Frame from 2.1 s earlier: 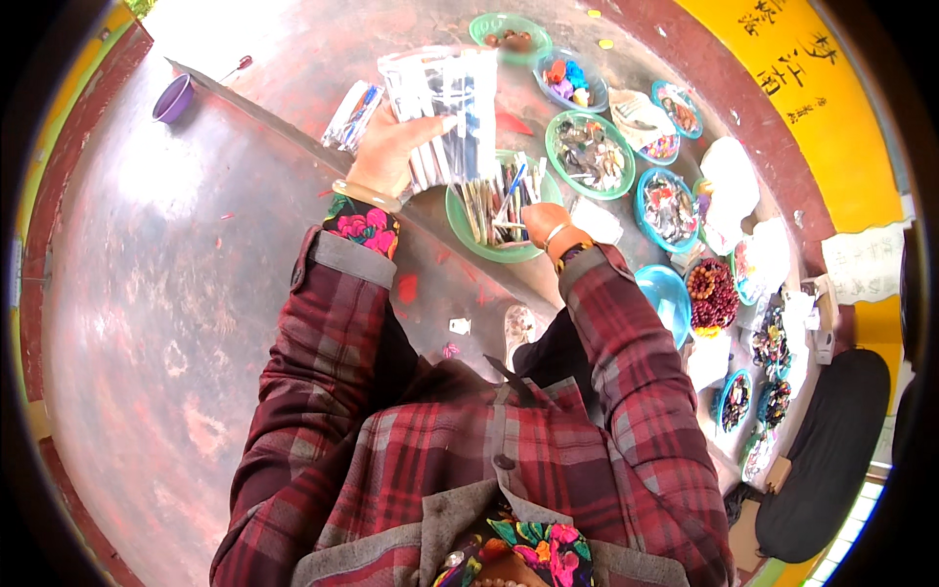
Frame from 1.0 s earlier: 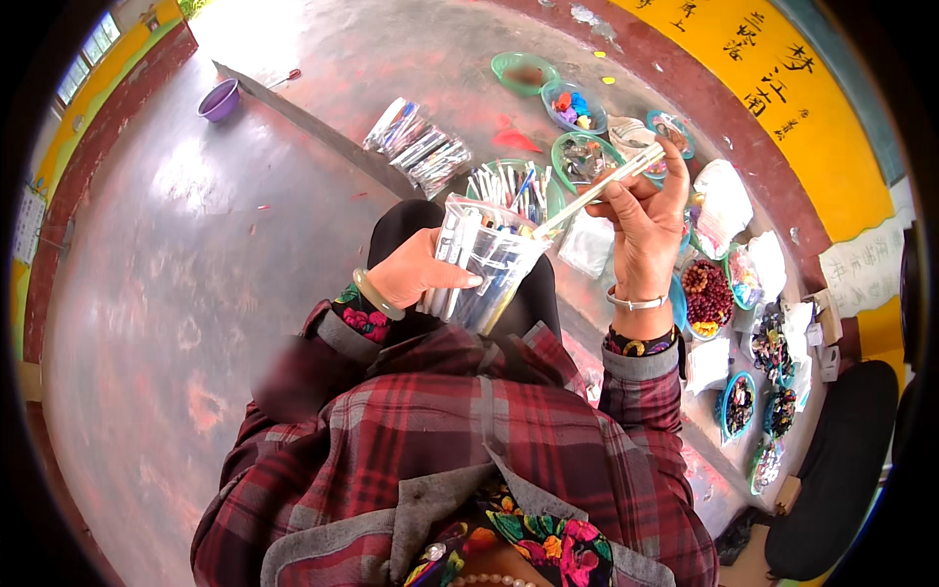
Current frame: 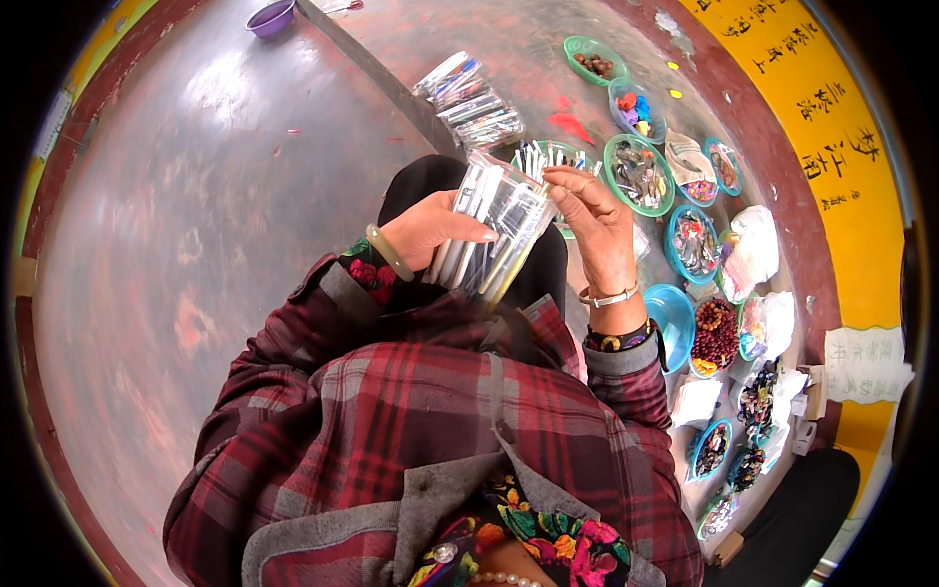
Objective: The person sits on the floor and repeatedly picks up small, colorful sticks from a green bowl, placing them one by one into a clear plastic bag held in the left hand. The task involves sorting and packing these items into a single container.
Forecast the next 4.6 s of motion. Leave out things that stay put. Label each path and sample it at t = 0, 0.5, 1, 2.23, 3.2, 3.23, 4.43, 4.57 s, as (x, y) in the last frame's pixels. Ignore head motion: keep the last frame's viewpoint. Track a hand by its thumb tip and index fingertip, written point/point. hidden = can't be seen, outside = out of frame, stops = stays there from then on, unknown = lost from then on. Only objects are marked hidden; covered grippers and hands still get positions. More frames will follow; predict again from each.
clear plastic bag of pens: (493, 229) (496, 233) (440, 183) hidden (477, 209) stops
pink and yellow pen: hidden hidden (563, 226) (616, 201) (573, 143) (571, 141) (508, 182) (507, 184)
left hand: (489, 234)/(508, 216) (491, 236)/(507, 221) (433, 186)/(450, 167) unknown
right hand: (558, 192)/(551, 176) (570, 194)/(541, 191) (582, 221)/(579, 216) (630, 194)/(652, 169) (619, 126)/(632, 110) (614, 124)/(627, 107) (523, 156)/(534, 128) (522, 156)/(535, 130)

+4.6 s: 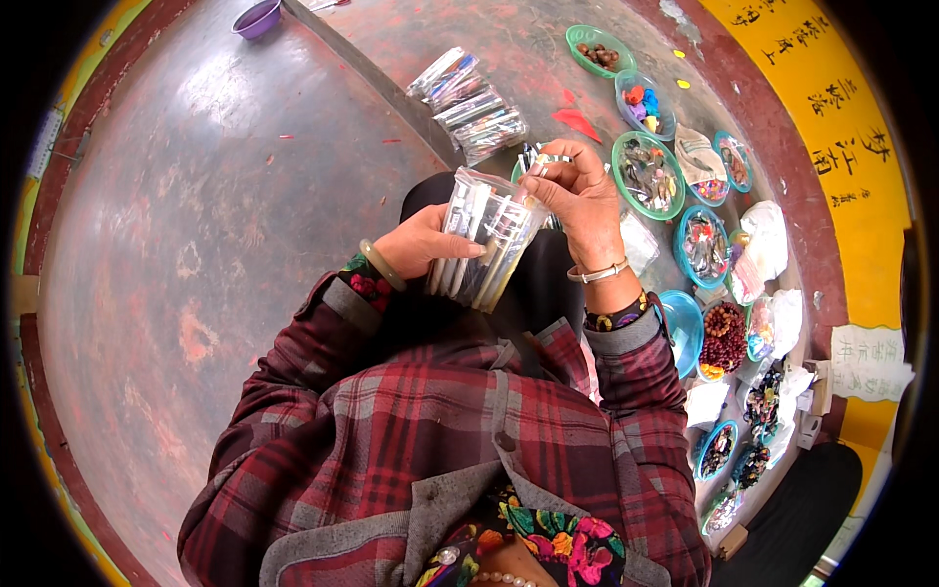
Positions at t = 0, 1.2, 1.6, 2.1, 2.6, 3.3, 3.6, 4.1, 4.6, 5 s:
clear plastic bag of pens: (484, 241) (481, 239) (479, 241) (468, 236) (464, 234) (472, 233) (482, 234) (486, 236) stops
pink and yellow pen: (512, 214) (493, 244) (491, 250) (477, 242) (465, 241) (474, 240) (485, 242) (492, 244) (495, 246) hidden
blue pen with white cap: (576, 178) (576, 178) (576, 178) (576, 178) (576, 178) (598, 187) (597, 201) (608, 223) (626, 220) (583, 163)
left hand: (477, 250)/(495, 224) (476, 241)/(493, 220) (473, 242)/(490, 220) (449, 239)/(470, 213) (442, 244)/(465, 214) (449, 240)/(474, 214) (462, 237)/(482, 210) (469, 237)/(488, 213) (475, 241)/(493, 216) (486, 246)/(505, 222)
right hand: (528, 182)/(542, 152) (517, 196)/(515, 181) (518, 209)/(516, 197) (715, 181)/(713, 166) (572, 191)/(576, 191) (601, 183)/(598, 181) (610, 206)/(601, 195) (607, 230)/(601, 209) (655, 201)/(673, 180) (619, 146)/(637, 122)

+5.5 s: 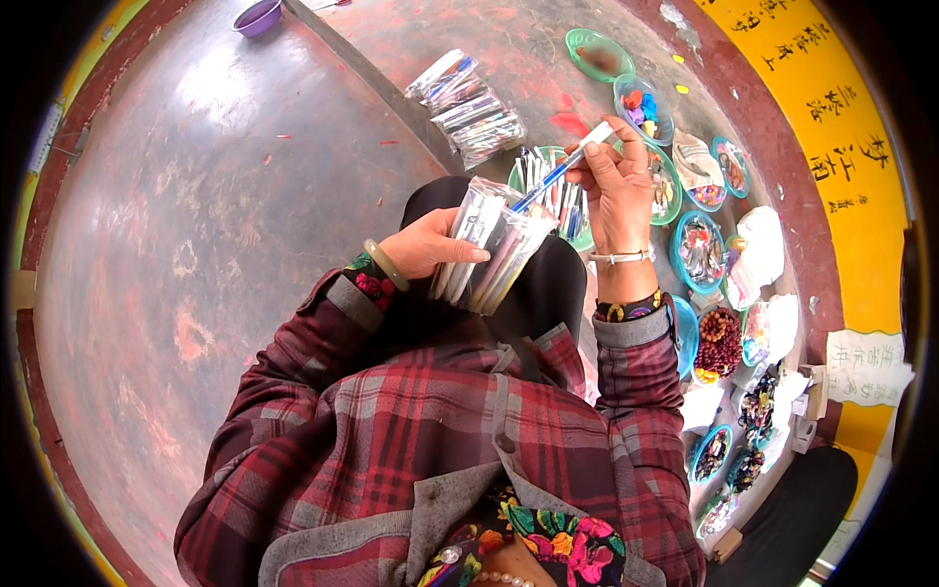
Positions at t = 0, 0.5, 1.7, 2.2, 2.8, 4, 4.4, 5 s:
blue pen with white cap: (560, 169) (546, 182) (498, 254) (491, 263) (488, 270) hidden hidden (483, 263)
white pen: hidden hidden hidden hidden hidden hidden (558, 176) (606, 214)
right hand: (593, 143)/(603, 118) (569, 156)/(581, 124) (525, 215)/(522, 194) (518, 222)/(516, 210) (518, 230)/(517, 217) (550, 193)/(552, 191) (548, 191)/(553, 191) (614, 201)/(607, 188)

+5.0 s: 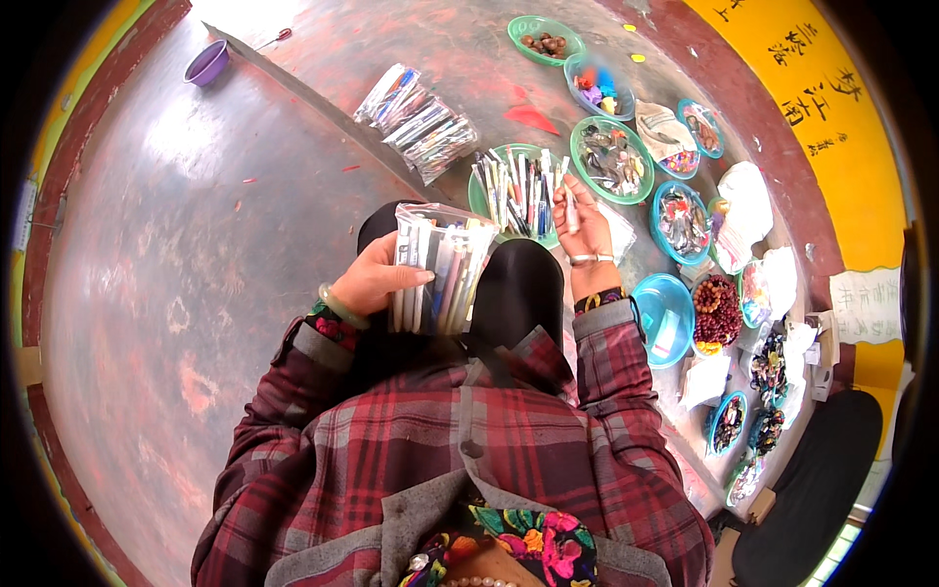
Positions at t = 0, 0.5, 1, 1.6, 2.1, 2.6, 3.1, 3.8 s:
white pen: (569, 207) (591, 222) (589, 187) (505, 175) (475, 194) (457, 233) (444, 271) hidden
right hand: (576, 192)/(566, 179) (576, 226)/(574, 209) (575, 201)/(624, 144) (511, 159)/(547, 120) (477, 181)/(506, 132) (463, 211)/(482, 169) (463, 223)/(464, 225) (571, 157)/(563, 147)

